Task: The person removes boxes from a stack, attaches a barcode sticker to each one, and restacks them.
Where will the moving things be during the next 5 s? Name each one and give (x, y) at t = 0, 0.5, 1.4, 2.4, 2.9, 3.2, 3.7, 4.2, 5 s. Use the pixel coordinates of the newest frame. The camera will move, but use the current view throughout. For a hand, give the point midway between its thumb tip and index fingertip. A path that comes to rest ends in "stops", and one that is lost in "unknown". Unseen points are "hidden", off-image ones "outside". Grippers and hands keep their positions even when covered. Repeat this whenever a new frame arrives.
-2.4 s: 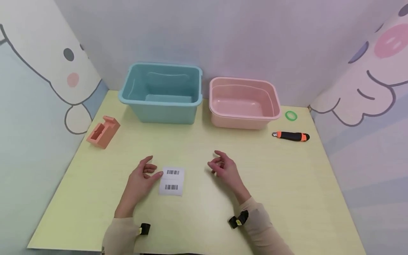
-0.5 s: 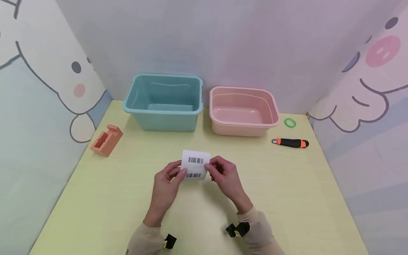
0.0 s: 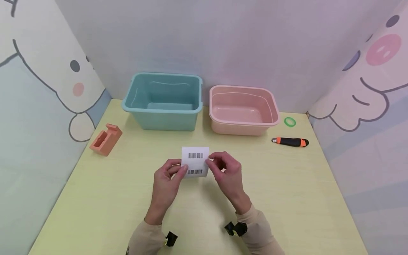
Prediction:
white sticker backing sheet: (195, 163) (193, 163) (192, 162) (194, 170) (193, 171) (192, 171) (190, 171) (184, 168) (179, 170)
barcode sticker: (196, 155) (198, 156) (197, 155) (194, 159) (193, 161) (191, 161) (192, 163) (198, 157) (203, 156)
barcode sticker: (195, 171) (194, 173) (194, 172) (194, 176) (193, 176) (193, 175) (188, 175) (182, 176) (177, 178)
left hand: (186, 167) (190, 167) (187, 167) (189, 168) (189, 168) (189, 168) (181, 167) (171, 168) (166, 171)
right hand: (207, 162) (194, 168) (191, 167) (191, 169) (191, 168) (193, 167) (200, 162) (208, 158) (214, 155)

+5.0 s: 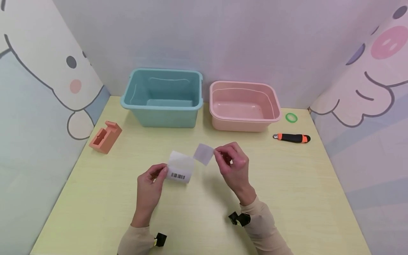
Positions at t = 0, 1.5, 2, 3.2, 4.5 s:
white sticker backing sheet: (180, 168) (178, 177) stops
barcode sticker: (203, 154) (207, 150) (203, 151) (196, 156) (193, 152)
left hand: (166, 169) (167, 170) (189, 164) (188, 158) (178, 159)
right hand: (215, 153) (218, 152) (214, 153) (197, 169) (209, 152)

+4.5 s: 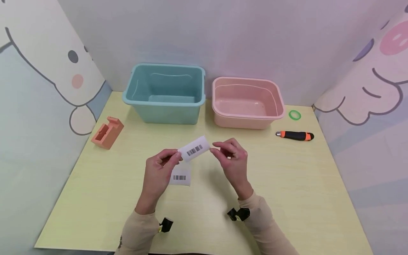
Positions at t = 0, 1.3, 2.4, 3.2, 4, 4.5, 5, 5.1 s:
barcode sticker: (194, 149) (188, 148) (170, 126) (166, 120) (165, 116) stops
left hand: (180, 156) (173, 150) (157, 127) (153, 118) (152, 115) stops
right hand: (211, 149) (202, 151) (180, 132) (176, 125) (175, 122) stops

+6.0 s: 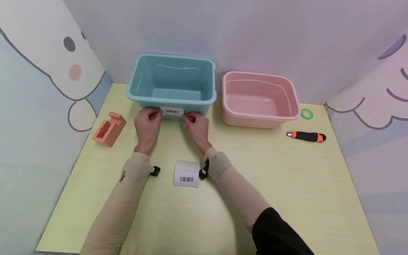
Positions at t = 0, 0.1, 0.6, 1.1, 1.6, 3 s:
right hand: (183, 116) (183, 116) (184, 116) (175, 118) (174, 117) (182, 118)

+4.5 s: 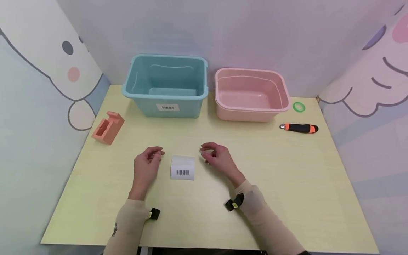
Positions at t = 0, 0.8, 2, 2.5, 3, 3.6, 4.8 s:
white sticker backing sheet: (183, 168) (183, 168) (186, 160) (189, 160) stops
barcode sticker: (183, 172) (183, 172) (187, 164) (189, 166) (191, 164) stops
left hand: (159, 152) (168, 162) (173, 158) (175, 157) stops
right hand: (201, 151) (196, 166) (199, 163) (202, 163) (204, 161) stops

